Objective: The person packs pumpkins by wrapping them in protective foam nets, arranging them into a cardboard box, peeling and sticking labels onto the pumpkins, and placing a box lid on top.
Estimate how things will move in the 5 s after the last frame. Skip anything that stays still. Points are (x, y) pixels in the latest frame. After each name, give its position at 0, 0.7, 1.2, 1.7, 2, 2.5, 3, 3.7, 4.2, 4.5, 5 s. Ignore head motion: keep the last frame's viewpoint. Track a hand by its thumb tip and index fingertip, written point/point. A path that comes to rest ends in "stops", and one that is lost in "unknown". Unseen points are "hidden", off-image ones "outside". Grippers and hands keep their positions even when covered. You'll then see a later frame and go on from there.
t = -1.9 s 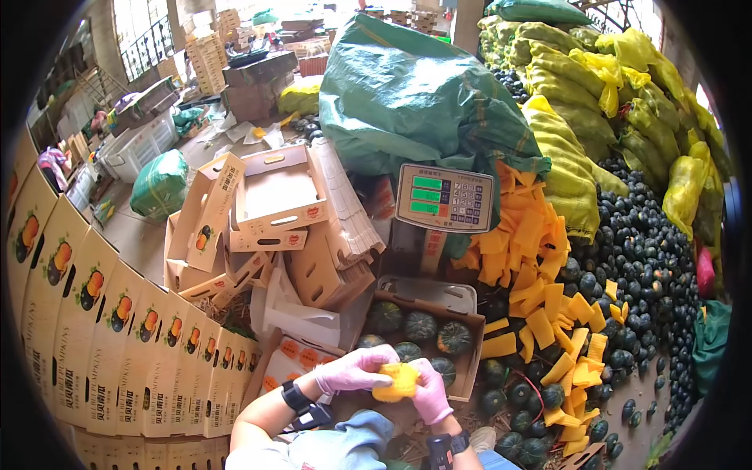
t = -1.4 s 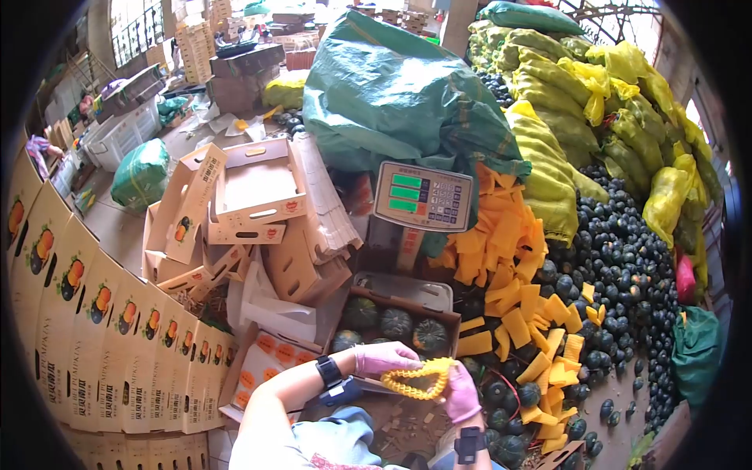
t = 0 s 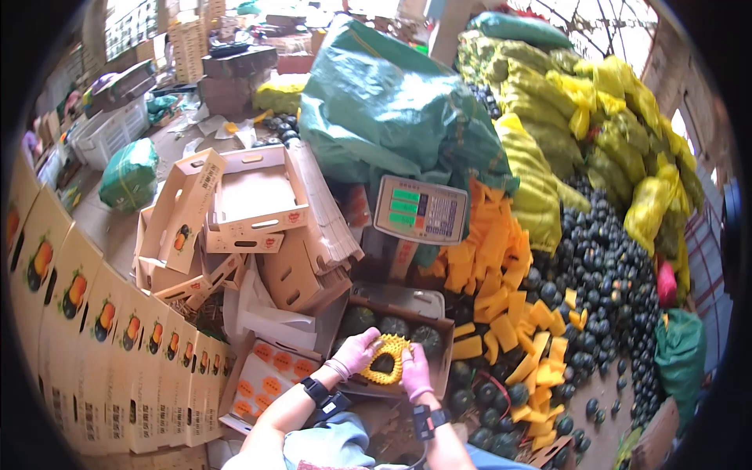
yellow foam net: (384, 358) (380, 350) (379, 353) (381, 352) (381, 353) (417, 366) (412, 367) (420, 372) stops
dark green pumpkin: hidden (378, 361) (377, 356) (380, 353) (380, 353) (423, 369) (413, 369) (419, 372) stops
dark green pumpkin: (425, 340) (425, 340) (425, 340) (425, 340) (425, 340) (425, 340) (425, 340) (424, 334) (401, 355) (398, 365) (394, 366)
left hand: (382, 342)/(378, 340) (368, 336)/(366, 333) (365, 331)/(364, 332) (377, 363)/(378, 338) (379, 372)/(378, 332) (394, 359)/(399, 338) (384, 376)/(390, 348) (393, 345)/(387, 321) (410, 362)/(403, 342) (408, 369)/(403, 348) (401, 365)/(397, 342)
right hand: (403, 350)/(403, 345) (399, 341)/(400, 340) (398, 342)/(396, 343) (395, 363)/(396, 348) (392, 365)/(398, 347) (409, 385)/(428, 349) (396, 384)/(413, 354) (422, 344)/(423, 321) (467, 347)/(476, 347) (485, 337)/(514, 324) (495, 338)/(500, 340)

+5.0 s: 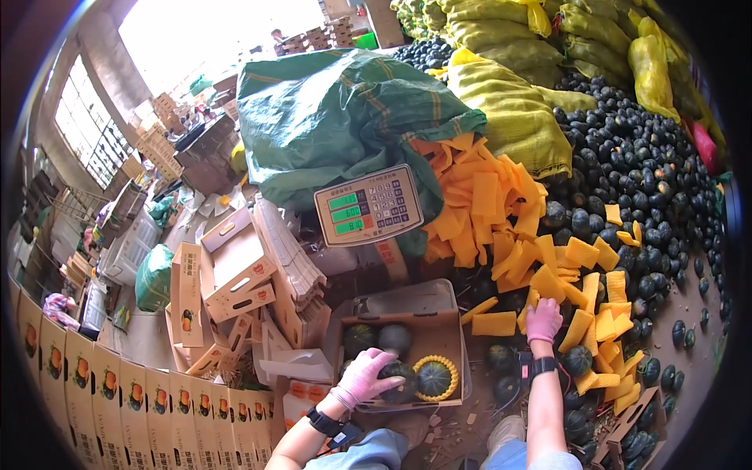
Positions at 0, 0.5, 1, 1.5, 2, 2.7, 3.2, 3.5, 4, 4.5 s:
yellow foam net: (529, 313) (413, 375) (405, 379) (368, 392) (204, 374) (262, 371) (363, 397) (396, 382) (385, 380) (386, 391)
dark green pumpkin: (396, 382) hidden hidden hidden (379, 386) stops
left hand: (401, 380)/(394, 356) (404, 396)/(395, 383) (395, 416)/(387, 398) (372, 404)/(378, 391) (169, 382)/(102, 299) (272, 394)/(262, 375) (358, 415)/(359, 408) (384, 390)/(378, 384) (357, 371)/(369, 368) (368, 392)/(374, 383)
right hand: (530, 306)/(538, 306) (418, 369)/(409, 367) (412, 365)/(414, 381) (351, 414)/(379, 377) (194, 358)/(165, 252) (254, 378)/(267, 317) (354, 420)/(401, 361) (408, 383)/(426, 352) (406, 383)/(399, 374) (395, 393)/(389, 375)

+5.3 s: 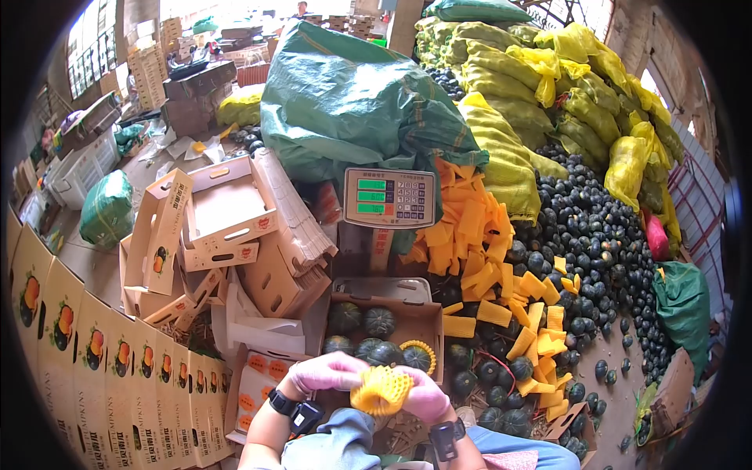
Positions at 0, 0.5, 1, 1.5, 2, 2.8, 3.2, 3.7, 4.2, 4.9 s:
yellow foam net: (382, 390) (403, 376) (388, 365) (375, 364) (366, 368) (369, 347) (367, 351) (367, 348) (371, 348) (419, 325)
dark green pumpkin: (384, 356) (383, 350) (382, 344) (381, 338) (373, 339) (367, 352) (367, 352) (369, 347) (372, 346) (419, 326)
left hand: (360, 383)/(371, 384) (399, 362)/(395, 360) (384, 349)/(379, 343) (360, 350)/(364, 346) (348, 352)/(352, 346) (356, 332)/(353, 329) (350, 325)/(343, 323) (358, 348)/(358, 329) (363, 353)/(358, 326) (389, 336)/(386, 306)
right hand: (394, 396)/(378, 383) (424, 368)/(416, 367) (407, 357)/(400, 354) (392, 358)/(388, 355) (383, 365)/(380, 364) (386, 335)/(388, 331) (388, 328)/(396, 328) (387, 349)/(386, 336) (383, 345)/(388, 331) (407, 339)/(419, 308)

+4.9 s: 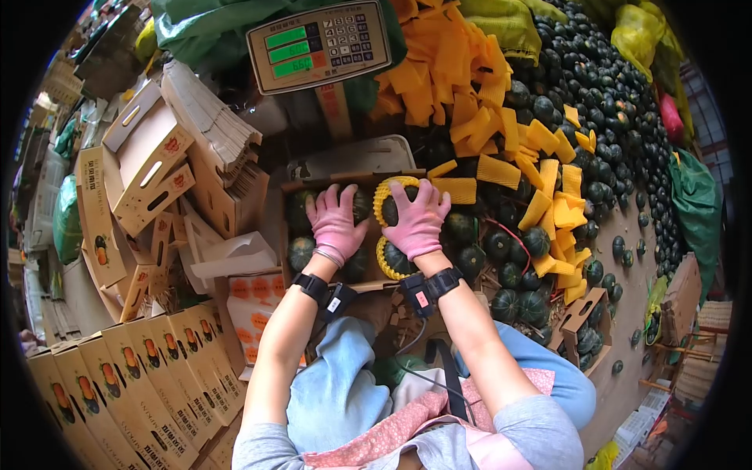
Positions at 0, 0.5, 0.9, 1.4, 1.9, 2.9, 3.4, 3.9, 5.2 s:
yellow foam net: (456, 190) (456, 190) (454, 186) (433, 271) (388, 265) (405, 293) (375, 250) (340, 253) (329, 193)
dark green pumpkin: (353, 206) (353, 204) (410, 211) (410, 221) (410, 221) (410, 221) (372, 256) (342, 256) (340, 196)
left hand: (365, 222)/(352, 186) (364, 224)/(356, 186) (409, 243)/(430, 208) (435, 301)/(425, 287) (367, 244)/(371, 249) (394, 272)/(403, 284) (359, 228)/(362, 225) (316, 231)/(315, 231) (314, 216)/(301, 190)
right hand: (388, 223)/(394, 182) (416, 187)/(425, 171) (464, 199)/(471, 192) (445, 310)/(440, 285) (414, 271)/(407, 252) (458, 272)/(434, 264) (395, 240)/(400, 231) (364, 221)/(369, 222) (325, 220)/(342, 165)

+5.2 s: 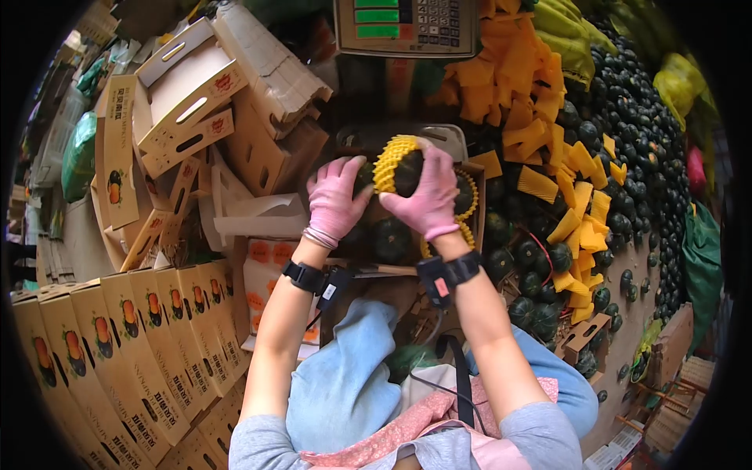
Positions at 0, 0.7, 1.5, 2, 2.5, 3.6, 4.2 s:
yellow foam net: (397, 166) (400, 187) stops
yellow foam net: (485, 164) (484, 164) (488, 240) (453, 225) (427, 241) (424, 196) (387, 257)
dark green pumpkin: (409, 172) (400, 187) stops
dark green pumpkin: (356, 179) (350, 182) (432, 181) (432, 181) (432, 181) (419, 201) (383, 265)
left hand: (368, 187)/(360, 158) (361, 200)/(371, 164) (495, 274)/(484, 254) (433, 240)/(435, 220) (417, 240)/(419, 223) (429, 171)/(421, 164) (387, 237)/(381, 227)
right hand: (385, 193)/(417, 141) (486, 155)/(509, 148) (516, 251)/(494, 258) (450, 241)/(476, 219) (437, 231)/(433, 209) (447, 191)/(437, 186) (403, 248)/(399, 241)

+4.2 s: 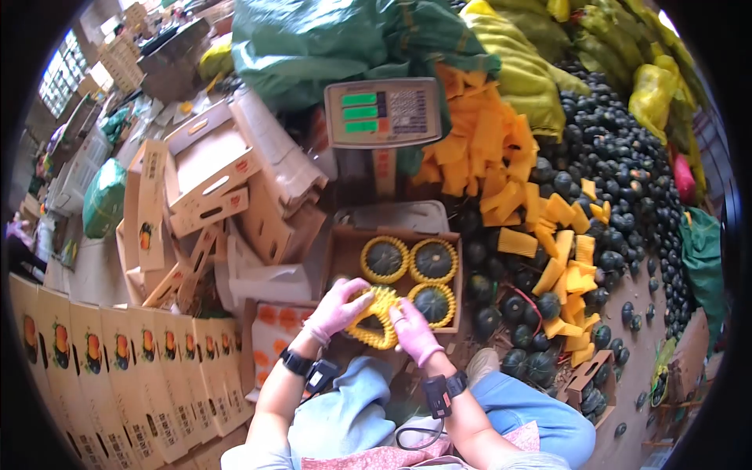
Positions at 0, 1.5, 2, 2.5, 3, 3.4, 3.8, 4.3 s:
yellow foam net: (375, 316) (373, 298) (380, 274) (335, 249) (335, 256) (350, 257) stops
yellow foam net: (517, 243) (517, 243) (517, 243) (517, 243) (517, 243) (509, 238) (529, 245) (459, 279)
dark green pumpkin: (371, 322) (373, 298) (386, 277) (342, 251) (342, 256) (350, 256) stops
dark green pumpkin: (371, 305) (371, 305) (371, 305) (371, 305) (371, 305) (371, 305) (387, 296) (425, 250)
left hand: (373, 298)/(369, 291) (354, 292)/(361, 280) (350, 286)/(352, 258) (334, 278)/(330, 278) (330, 277)/(327, 277) (373, 302)/(373, 280) (401, 307)/(394, 268) (469, 326)/(458, 283)
right hand: (388, 308)/(387, 303) (398, 301)/(396, 287) (364, 302)/(397, 245) (332, 270)/(347, 226) (339, 270)/(343, 239) (497, 233)/(511, 224) (501, 240)/(509, 226) (466, 298)/(479, 275)

